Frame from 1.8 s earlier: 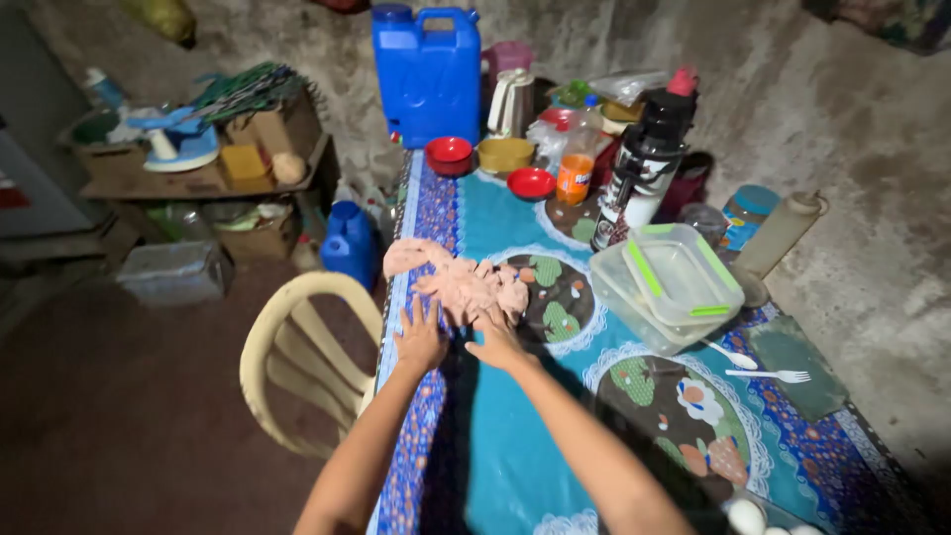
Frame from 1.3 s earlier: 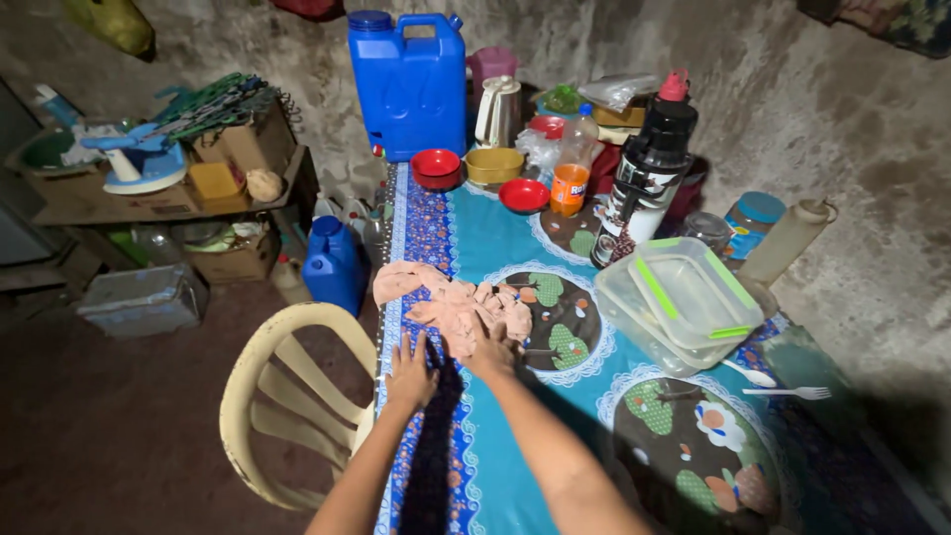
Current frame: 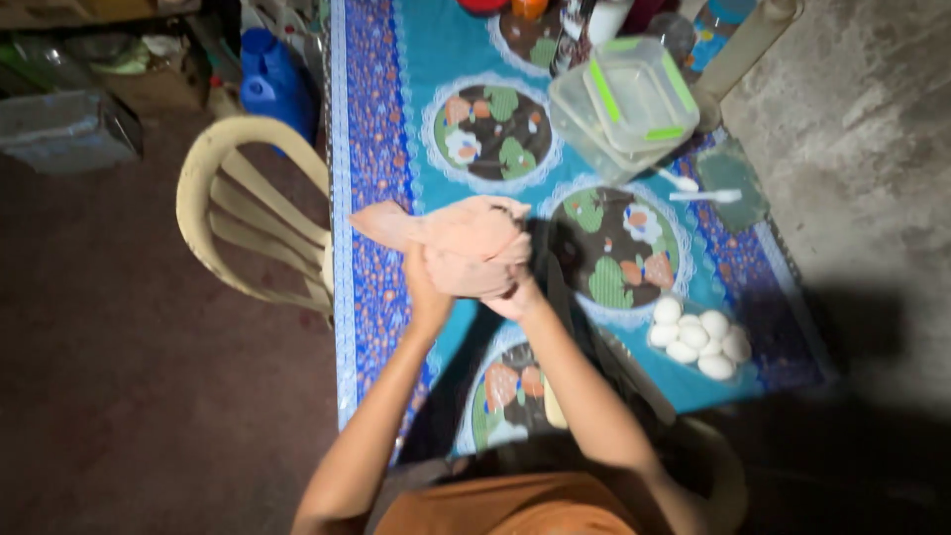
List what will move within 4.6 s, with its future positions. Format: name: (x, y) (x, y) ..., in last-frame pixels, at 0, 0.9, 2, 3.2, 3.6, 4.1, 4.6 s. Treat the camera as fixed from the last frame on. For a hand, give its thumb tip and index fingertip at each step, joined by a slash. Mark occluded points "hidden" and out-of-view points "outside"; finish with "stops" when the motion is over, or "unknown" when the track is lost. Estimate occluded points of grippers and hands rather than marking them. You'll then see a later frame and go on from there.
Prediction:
pink cloth: (468, 245) (498, 295) (837, 312) (786, 284) (660, 246) (796, 274) (738, 292)
left hand: (456, 251)/(436, 225) (465, 278)/(479, 268) (659, 337)/(627, 312) (651, 361)/(617, 344) (654, 364)/(618, 348) (664, 359)/(619, 345) (637, 355)/(604, 338)
right hand: (521, 267)/(481, 240) (546, 300)/(528, 282) (795, 319)/(842, 296) (788, 286)/(801, 271) (646, 255)/(660, 235) (775, 293)/(801, 254) (741, 311)/(754, 292)

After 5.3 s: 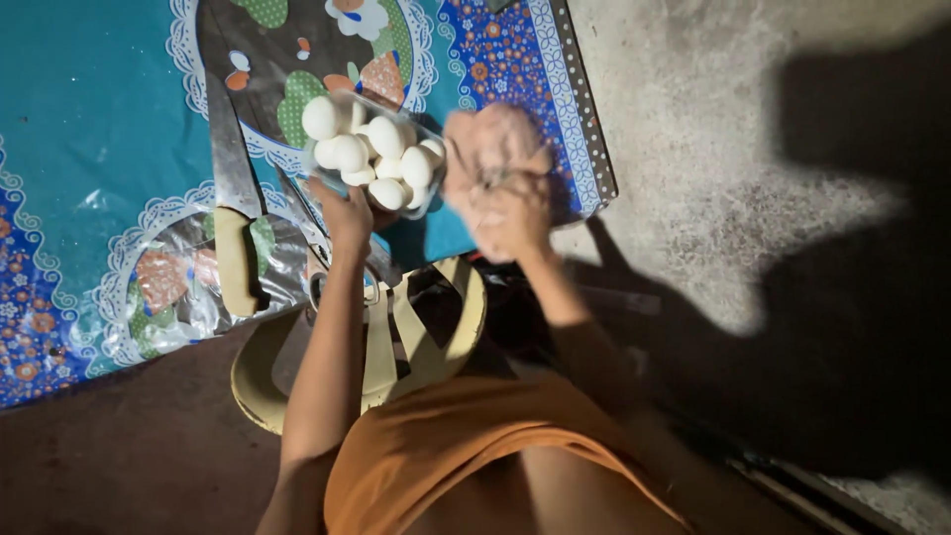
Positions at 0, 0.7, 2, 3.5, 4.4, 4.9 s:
pink cloth: (493, 171) (506, 143) (164, 266) (179, 236) stops
flat green slab: outside outside outside outside outside (550, 61)
left hand: (354, 182)/(315, 169) (399, 214)/(367, 200) (114, 308)/(177, 289) (446, 66)/(429, 33) outside (513, 138)/(487, 128)
right hand: (481, 222)/(483, 200) (485, 188)/(497, 161) (196, 325)/(175, 259) (479, 76)/(500, 45) outside (514, 148)/(583, 109)

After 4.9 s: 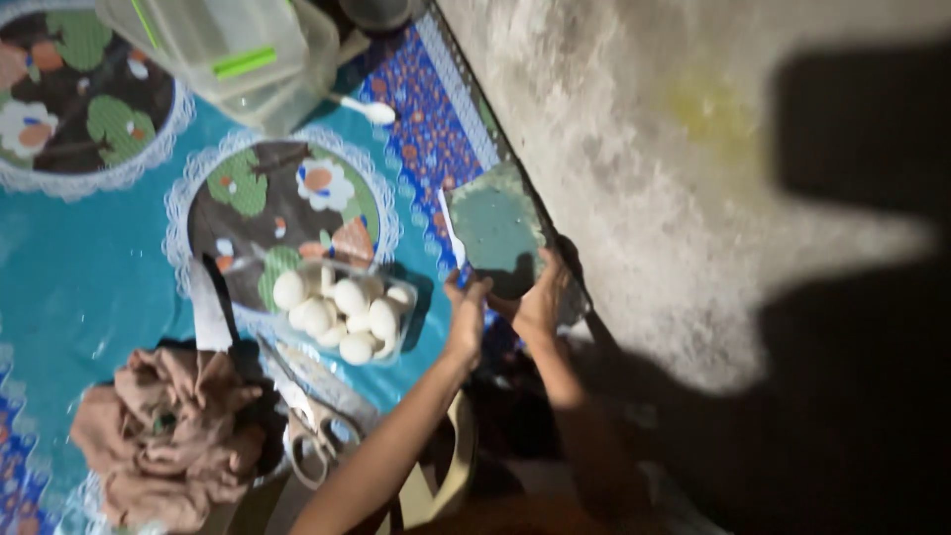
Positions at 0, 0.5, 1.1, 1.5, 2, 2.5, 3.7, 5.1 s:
flat green slab: (496, 226) (491, 250) (486, 266) stops
white plastic fork: (452, 230) (452, 230) (438, 217) (453, 204) (482, 260) hidden (490, 269) (490, 269)
white plastic spoon: (364, 108) (364, 108) (364, 108) (364, 108) (364, 108) (364, 108) (425, 171) (508, 267)
left hand: (483, 279)/(460, 268) (477, 318)/(458, 294) (439, 313)/(441, 291) (419, 300)/(419, 283) (457, 322)/(463, 308) (386, 239)/(384, 219) (380, 215)/(364, 193) (325, 361)/(310, 334)
right hand: (485, 287)/(544, 246) (487, 305)/(512, 259) (436, 247)/(435, 242) (467, 234)/(464, 228) (500, 289)/(499, 276) (427, 232)/(424, 218) (435, 180)/(437, 176) (332, 339)/(332, 332)

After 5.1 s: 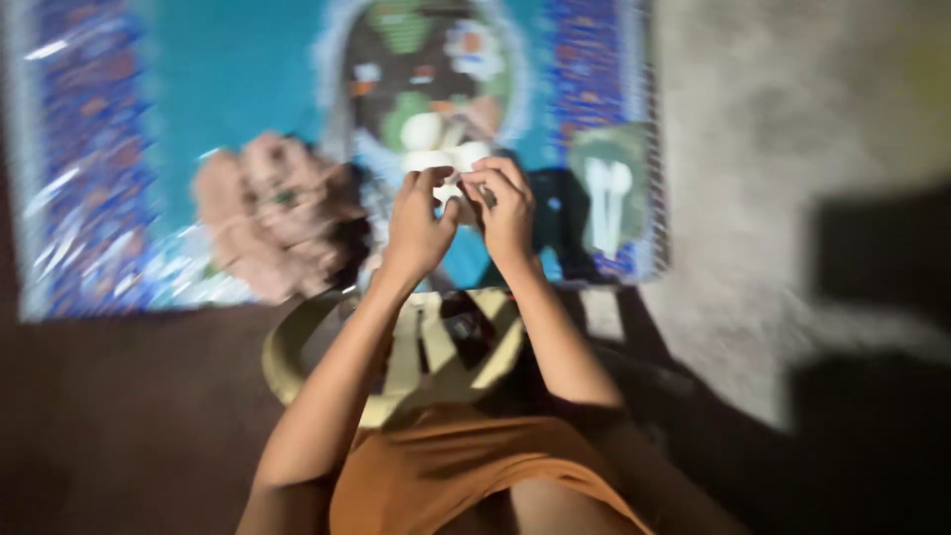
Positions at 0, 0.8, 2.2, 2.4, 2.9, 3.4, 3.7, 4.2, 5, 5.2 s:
pink cloth: (275, 215) (231, 205) (458, 42) (585, 41) (477, 45) (376, 42) (396, 17) (330, 48) (338, 74) (338, 74)
left hand: (455, 201)/(448, 172) (224, 211)/(199, 182) (451, 47)/(442, 47) (414, 57)/(409, 57) (331, 103)/(321, 99) (320, 119)/(312, 113) (322, 107)/(314, 99) (298, 87)/(284, 85) outside outside
right hand: (467, 184)/(470, 177) (257, 223)/(228, 192) (473, 39)/(478, 28) (580, 37)/(598, 27) (448, 54)/(468, 34) (354, 66)/(367, 34) (365, 17)/outside (298, 53)/(328, 26) outside outside

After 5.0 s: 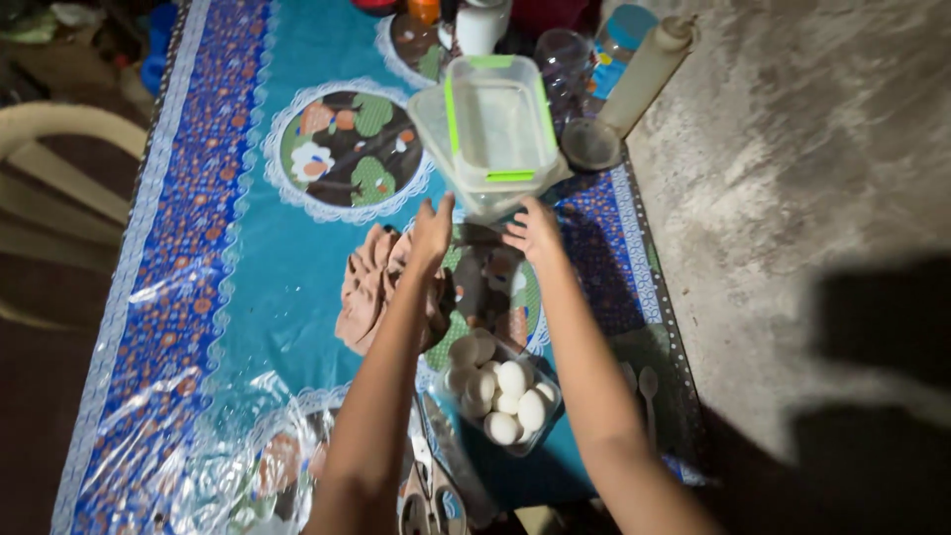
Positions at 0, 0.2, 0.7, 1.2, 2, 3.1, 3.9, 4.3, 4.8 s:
clear tub of white eggs: (501, 394) (501, 394) (501, 394) (501, 394) (501, 394) (501, 394) (501, 394) (481, 395) (483, 395)
flat green slab: (645, 386) (645, 386) (645, 386) (645, 386) (645, 386) (649, 394) (669, 388) (658, 394) (658, 394)
stacked clear containers with green clips: (492, 137) (493, 132) (492, 130) (528, 148) (633, 222) (633, 272) stops
left hand: (451, 194)/(425, 194) (464, 169)/(460, 187) (472, 190)/(453, 187) (497, 223)/(477, 212) (575, 274)/(562, 258) (616, 443)/(578, 399) (609, 446)/(595, 389) (442, 428)/(408, 411) (450, 422)/(426, 401)
right hand: (525, 197)/(525, 198) (527, 190)/(520, 193) (516, 194)/(525, 192) (552, 230)/(564, 225) (625, 296)/(635, 290) (664, 448)/(683, 420) (641, 403)/(627, 390) (543, 411)/(542, 414) (539, 415)/(541, 418)

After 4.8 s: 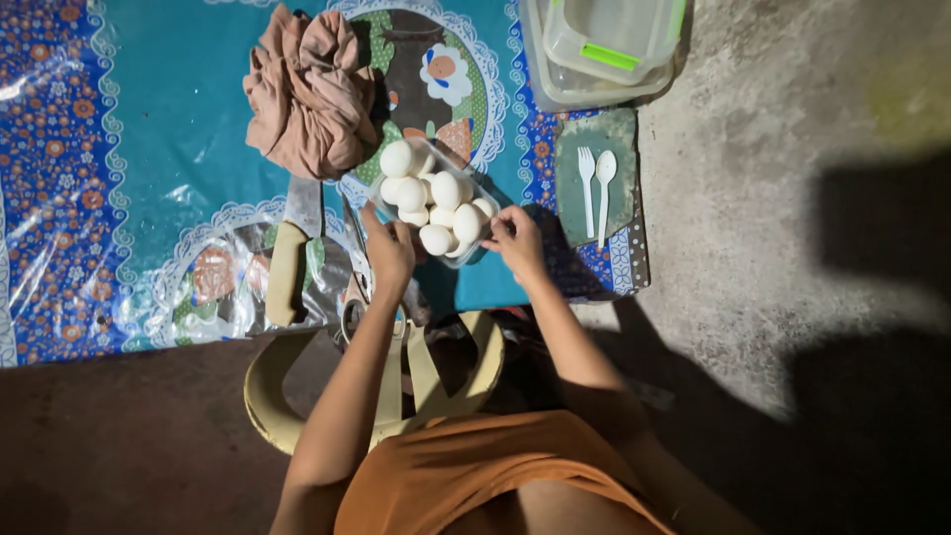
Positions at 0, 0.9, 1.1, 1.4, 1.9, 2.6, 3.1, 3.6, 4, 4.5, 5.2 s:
clear tub of white eggs: (434, 199) (477, 189) (482, 189) (482, 190) (481, 191) (491, 184) (503, 178) (546, 131) (620, 28) outside outside
left hand: (399, 223)/(374, 204) (438, 200)/(420, 170) (444, 199)/(428, 166) (443, 198)/(427, 170) (449, 202)/(431, 179) (451, 193)/(438, 165) (458, 183)/(450, 154) (492, 125)/(489, 88) (563, 15)/outside outside outside
right hand: (492, 220)/(494, 223) (523, 231)/(523, 231) (525, 232)/(527, 233) (528, 236)/(529, 235) (522, 174)/(514, 166) (536, 175)/(527, 162) (548, 174)/(541, 162) (602, 138)/(603, 136) (684, 35)/(680, 40) outside outside

